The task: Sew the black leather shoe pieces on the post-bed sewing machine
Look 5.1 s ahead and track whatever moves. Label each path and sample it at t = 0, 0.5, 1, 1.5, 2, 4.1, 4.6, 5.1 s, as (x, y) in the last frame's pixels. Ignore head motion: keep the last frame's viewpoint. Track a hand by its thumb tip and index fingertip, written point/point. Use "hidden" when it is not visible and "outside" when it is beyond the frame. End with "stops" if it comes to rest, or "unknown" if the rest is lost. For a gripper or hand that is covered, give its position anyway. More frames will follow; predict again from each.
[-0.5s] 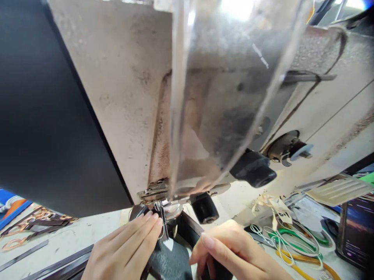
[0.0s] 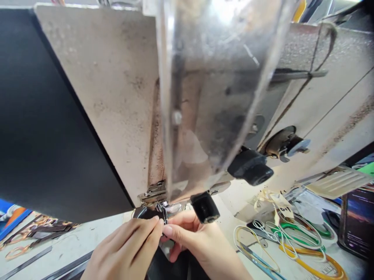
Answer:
large dark leather shoe piece: (169, 257) (166, 254) (169, 254) (166, 258) (170, 255) hidden (176, 207) hidden
left hand: (150, 249)/(163, 227) (156, 221)/(160, 217) (158, 221)/(159, 218) (154, 222)/(156, 219) (163, 225)/(158, 216) unknown
right hand: (163, 228)/(160, 234) (165, 227)/(163, 227) (169, 215)/(166, 229) (173, 217)/(163, 224) (176, 219)/(162, 221) unknown

